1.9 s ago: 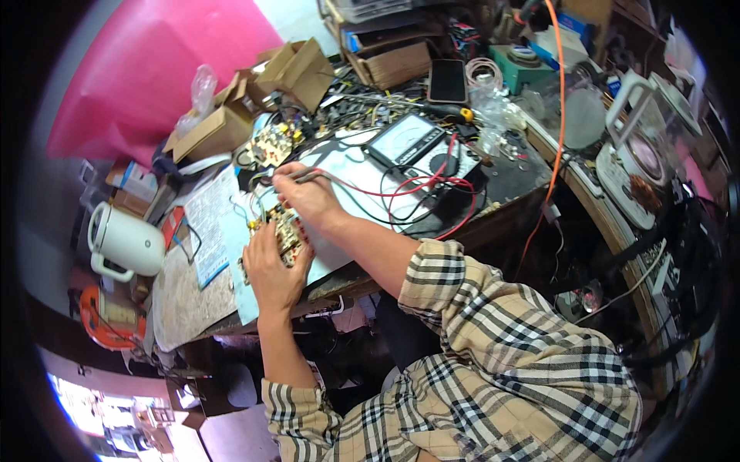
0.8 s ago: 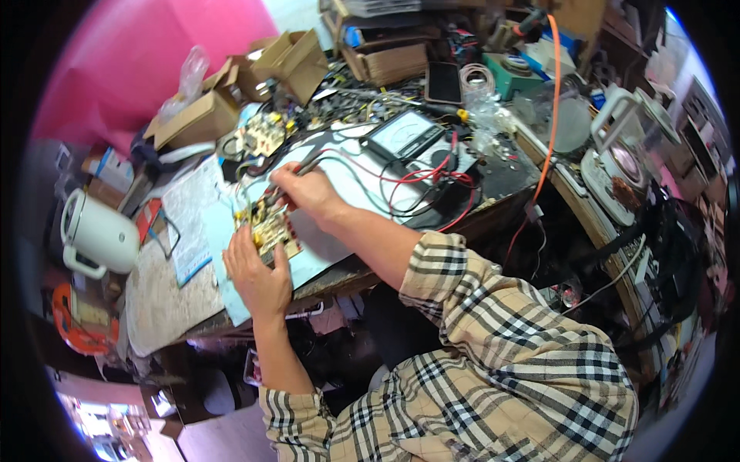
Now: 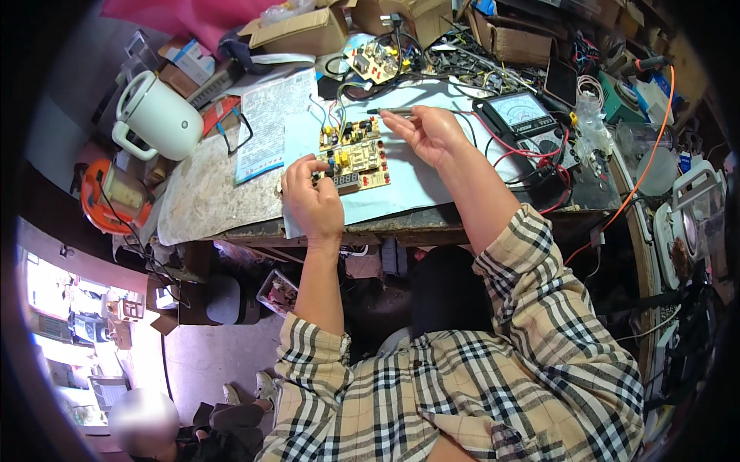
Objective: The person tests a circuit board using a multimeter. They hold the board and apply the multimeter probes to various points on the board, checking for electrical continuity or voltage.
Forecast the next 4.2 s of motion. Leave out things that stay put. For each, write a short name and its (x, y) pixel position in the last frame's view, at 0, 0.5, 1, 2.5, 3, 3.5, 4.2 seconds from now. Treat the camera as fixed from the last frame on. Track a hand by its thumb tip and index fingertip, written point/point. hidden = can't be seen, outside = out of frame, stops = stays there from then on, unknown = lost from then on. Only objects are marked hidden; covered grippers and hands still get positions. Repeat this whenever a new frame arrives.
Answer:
red and black multimeter probes: (399, 113) (433, 121) stops
long beige circuit board: (350, 161) (343, 161) (343, 160) (339, 150) (340, 150) (343, 150) (368, 95)
left hand: (319, 180)/(322, 170) (314, 183)/(308, 164) (309, 183)/(295, 162) (300, 181)/(288, 163) (301, 182)/(291, 164) (306, 183)/(302, 165) (306, 184)/(296, 163)
right hand: (412, 109)/(399, 112) (379, 138)/(375, 127) (381, 169)/(380, 136) (387, 151)/(378, 119) (388, 152)/(379, 119) (388, 151)/(379, 119) (395, 113)/(407, 80)

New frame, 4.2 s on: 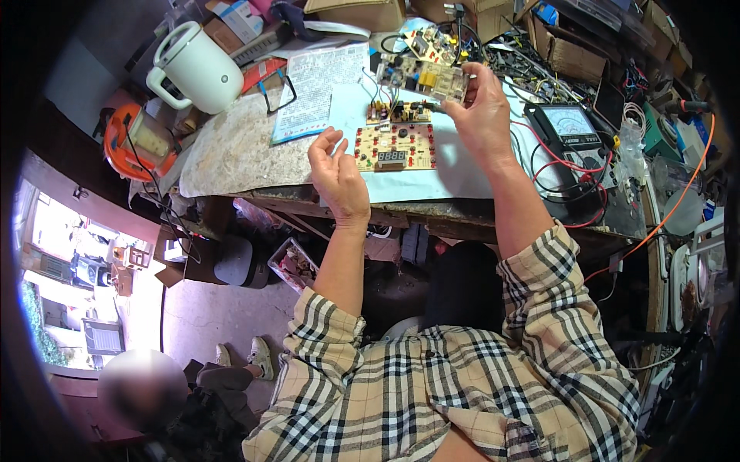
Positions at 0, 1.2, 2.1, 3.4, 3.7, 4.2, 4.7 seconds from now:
long beige circuit board: (422, 77) (449, 63) (440, 68) (397, 134) (397, 141) (392, 137) (392, 137)
display board with red buttons: (395, 148) (384, 134) (343, 124) (326, 115) (321, 115) (327, 115) (328, 139)
yellow circuit board with red and blue wires: (398, 113) (398, 113) (398, 113) (398, 113) (398, 113) (374, 113) (385, 80)
left hand: (346, 155)/(339, 133) (374, 162)/(373, 147) (350, 160)/(339, 147) (333, 148)/(321, 133) (328, 147)/(317, 132) (336, 144)/(324, 129) (340, 139)/(325, 123)
right hand: (447, 100)/(463, 70) (459, 82)/(485, 70) (456, 82)/(481, 70) (428, 149)/(437, 116) (434, 142)/(443, 120) (384, 122)/(394, 97) (380, 101)/(393, 78)

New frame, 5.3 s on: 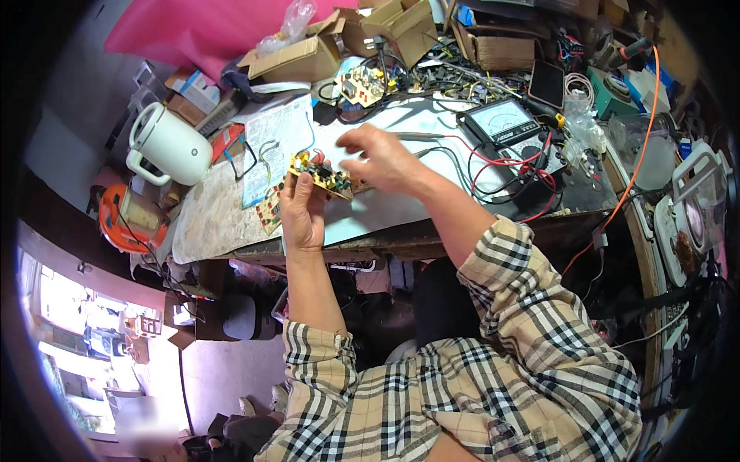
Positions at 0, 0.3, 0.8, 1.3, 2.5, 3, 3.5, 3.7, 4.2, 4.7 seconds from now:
red and black multimeter probes: (419, 142) (395, 151) (393, 146) (378, 117) (375, 121) (380, 103) (382, 115) (399, 104) (401, 119) (391, 131)
yellow circuit board with red and blue wires: (321, 176) (296, 178) (302, 193) (367, 194) (357, 168) (360, 158) (361, 174) (367, 182) (302, 205) (318, 200)
left hand: (302, 173)/(305, 156) (275, 174)/(289, 157) (283, 183)/(295, 169) (356, 162)/(379, 153) (339, 133)/(353, 113) (321, 125)/(352, 117) (329, 144)/(360, 132) (341, 152)/(363, 132) (305, 203)/(290, 168) (316, 211)/(295, 173)
right hand: (343, 166)/(341, 146) (400, 161)/(397, 140) (394, 162)/(402, 133) (401, 121)/(401, 119) (384, 137)/(376, 138) (403, 94)/(374, 98) (395, 112)/(370, 111) (411, 81)/(398, 84) (387, 117)/(396, 126) (387, 111)/(373, 124)

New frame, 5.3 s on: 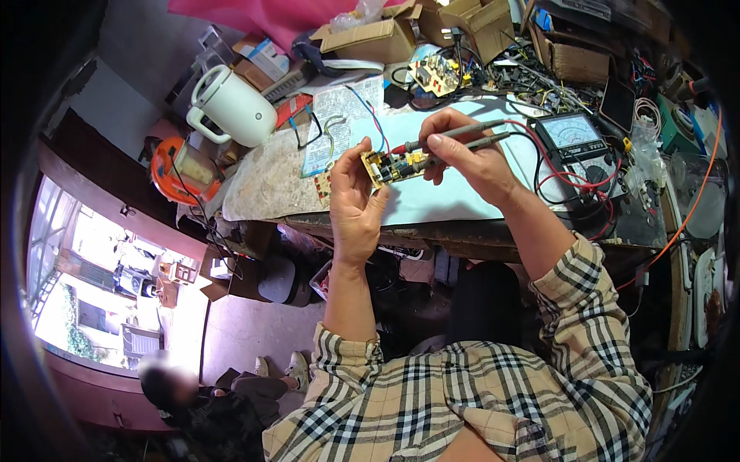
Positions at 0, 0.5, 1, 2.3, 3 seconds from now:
red and black multimeter probes: (458, 141) (451, 173) (448, 181) (486, 128) (479, 128)
yellow circuit board with red and blue wires: (398, 166) (383, 169) (381, 168) (360, 156) (367, 168)
left hand: (391, 186)/(363, 145) (387, 183)/(366, 145) (392, 180)/(369, 146) (366, 169)/(334, 135) (341, 173)/(334, 150)
right hand: (430, 136)/(423, 139) (421, 176)/(414, 163) (417, 181)/(409, 169) (462, 114)/(450, 114) (461, 113)/(450, 112)

